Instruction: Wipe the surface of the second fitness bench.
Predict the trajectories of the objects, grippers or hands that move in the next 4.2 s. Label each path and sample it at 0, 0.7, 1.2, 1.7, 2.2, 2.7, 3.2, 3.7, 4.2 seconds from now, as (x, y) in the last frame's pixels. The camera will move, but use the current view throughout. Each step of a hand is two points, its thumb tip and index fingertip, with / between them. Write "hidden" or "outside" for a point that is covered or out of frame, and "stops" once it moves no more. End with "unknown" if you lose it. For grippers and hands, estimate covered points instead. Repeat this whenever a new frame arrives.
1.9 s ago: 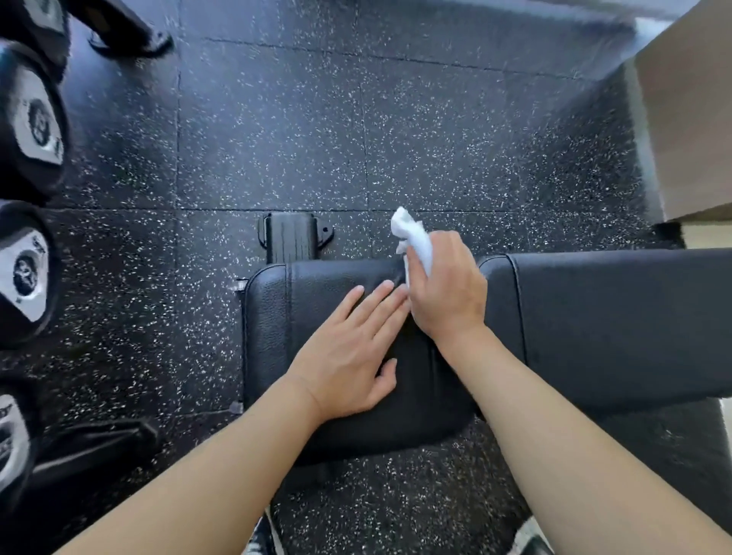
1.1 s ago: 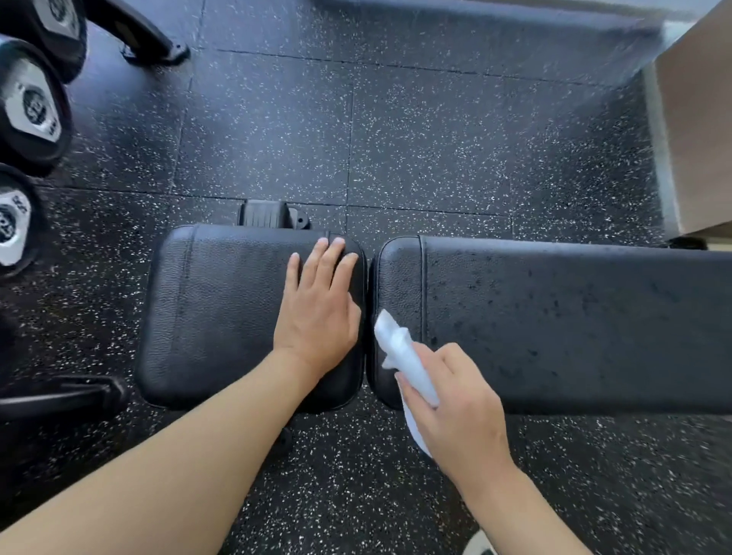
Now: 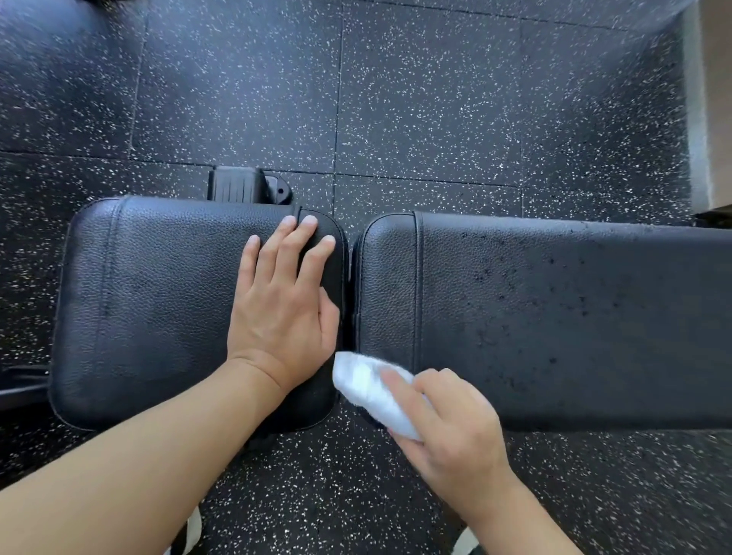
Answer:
white cleaning wipe: (380, 395) (449, 339) (349, 219) (400, 192) (520, 274) (396, 252) (461, 251) (528, 277) (488, 308)
right hand: (399, 393)/(394, 362) (457, 338)/(459, 311) (358, 239)/(365, 219) (405, 208)/(416, 208) (532, 267)/(519, 253) (407, 265)/(413, 239) (450, 248)/(470, 248) (521, 267)/(533, 287) (483, 307)/(507, 319)

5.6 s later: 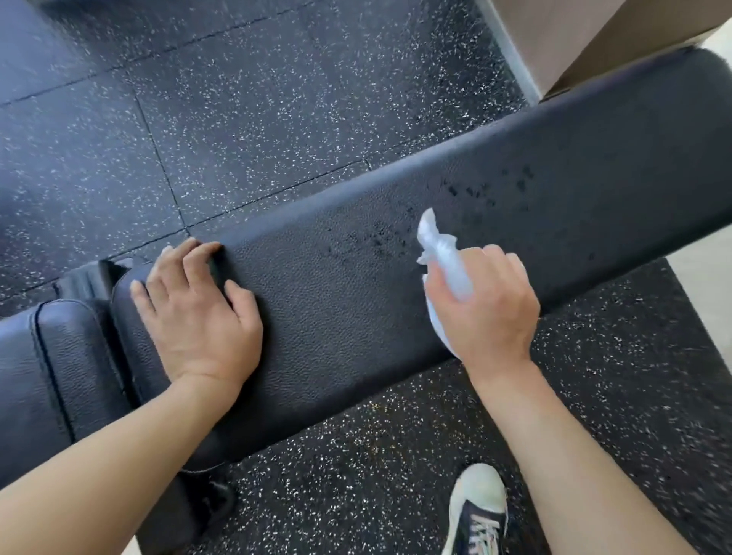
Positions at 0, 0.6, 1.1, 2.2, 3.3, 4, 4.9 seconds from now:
white cleaning wipe: (447, 266) (323, 227) (205, 202) (407, 162) (339, 261) (363, 273) (296, 245)
right hand: (441, 262)/(460, 277) (323, 238)/(347, 234) (214, 216)/(236, 209) (402, 161)/(425, 178) (341, 278)/(357, 272) (359, 285)/(377, 291) (313, 254)/(319, 242)

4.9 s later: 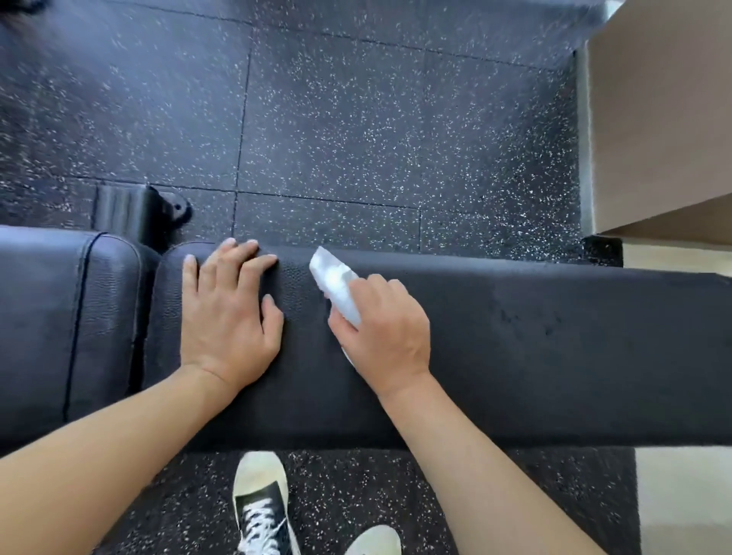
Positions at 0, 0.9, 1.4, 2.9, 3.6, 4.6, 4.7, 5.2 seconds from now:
white cleaning wipe: (339, 288) (396, 402) (551, 260) (462, 339) (548, 363) (453, 333) (461, 342) (506, 244)
left hand: (268, 299)/(264, 261) (360, 324)/(351, 276) (409, 300)/(389, 261) stops
right hand: (349, 302)/(359, 295) (407, 423)/(424, 418) (549, 260)/(558, 257) (472, 358)/(480, 341) (547, 371)/(560, 357) (453, 350)/(462, 335) (472, 356)/(476, 335) (508, 253)/(518, 248)

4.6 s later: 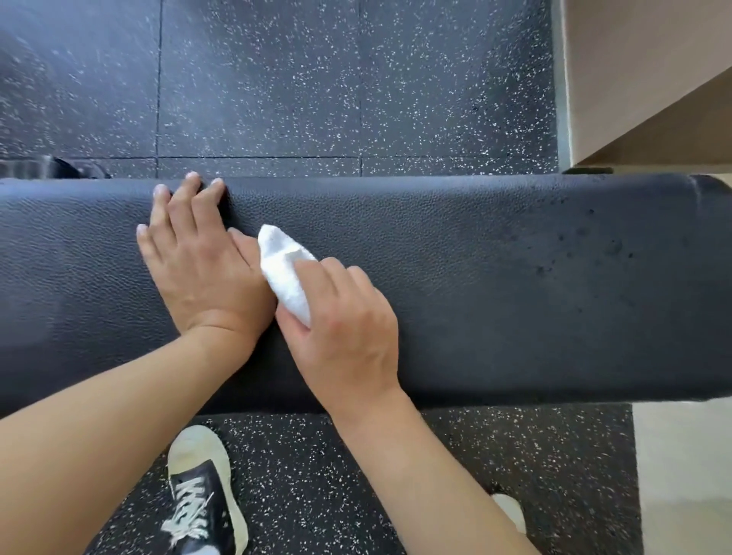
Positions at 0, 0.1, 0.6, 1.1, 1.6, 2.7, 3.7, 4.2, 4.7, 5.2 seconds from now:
white cleaning wipe: (287, 272) (299, 283) (360, 153) (482, 234) (261, 153) (587, 342) (577, 130) (668, 265) (638, 127) (493, 342)
left hand: (229, 235)/(206, 187) (232, 235)/(208, 187) (234, 234)/(209, 187) (233, 235)/(206, 189) (233, 235)/(210, 190) (452, 161)/(436, 202) (447, 166)/(432, 194) (452, 164)/(434, 191) (454, 161)/(429, 185) (448, 161)/(429, 197)
right hand: (289, 293)/(301, 275) (315, 300)/(321, 273) (362, 165)/(379, 158) (486, 239)/(493, 221) (265, 169)/(286, 162) (594, 357)/(606, 341) (582, 133)/(582, 136) (677, 269)/(687, 268) (638, 142)/(650, 147) (507, 363)/(512, 346)

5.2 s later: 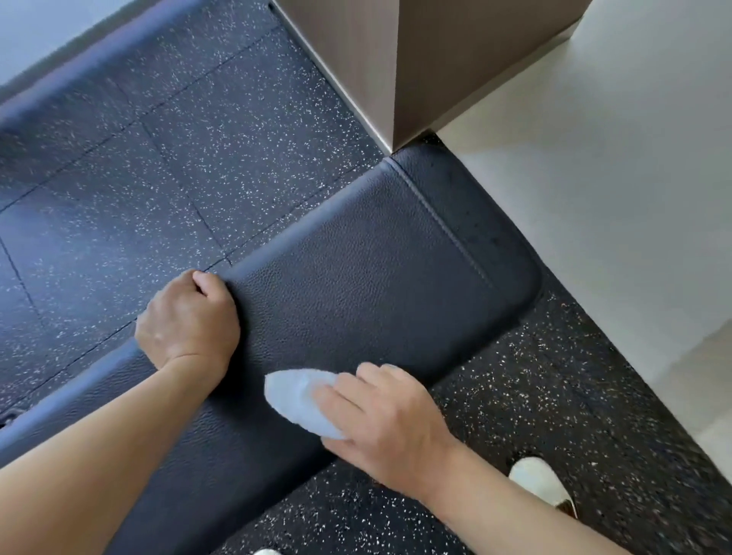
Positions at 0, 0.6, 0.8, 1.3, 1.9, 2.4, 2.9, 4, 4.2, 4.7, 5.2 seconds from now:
white cleaning wipe: (307, 400) (249, 390) (361, 362) (308, 394) (522, 292) (373, 125) (477, 254) (472, 228) (401, 147) (478, 146) (449, 123)
left hand: (194, 276)/(209, 305) (199, 286)/(213, 297) (216, 288)/(218, 290) (242, 302)/(246, 259) (345, 199)/(332, 206) stops
right hand: (331, 409)/(326, 392) (266, 408)/(272, 389) (374, 369)/(382, 352) (324, 413)/(332, 389) (527, 297)/(538, 295) (378, 144)/(382, 132) (495, 256)/(492, 249) (477, 233)/(486, 221) (402, 148)/(413, 150) (460, 145)/(471, 160) (428, 116)/(451, 138)

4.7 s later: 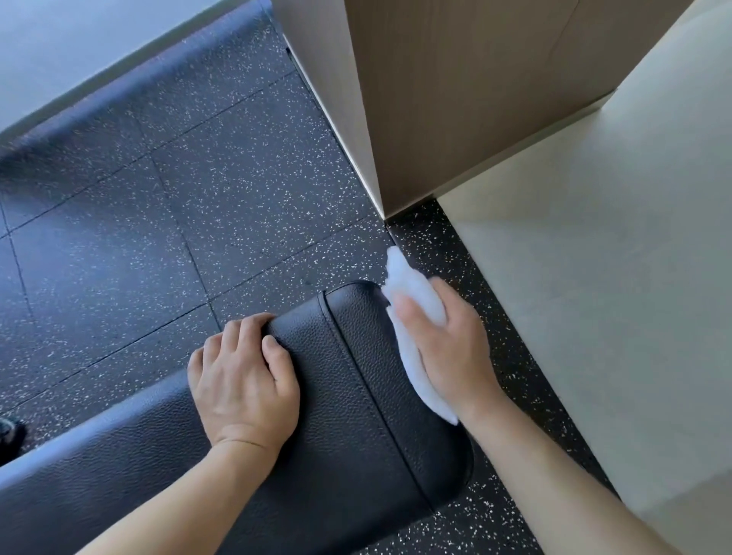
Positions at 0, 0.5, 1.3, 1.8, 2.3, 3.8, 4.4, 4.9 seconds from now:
white cleaning wipe: (414, 303) (388, 270) (477, 431) (493, 472) outside outside outside outside
left hand: (267, 341)/(268, 328) (266, 338)/(267, 327) (267, 335)/(268, 321) (264, 332)/(263, 320) (264, 333)/(262, 312) (153, 540)/(190, 483) (149, 547)/(185, 491) (124, 549)/(162, 507)
right hand: (394, 299)/(404, 319) (365, 261)/(389, 286) (477, 418)/(462, 415) (497, 455)/(494, 462) outside outside outside outside

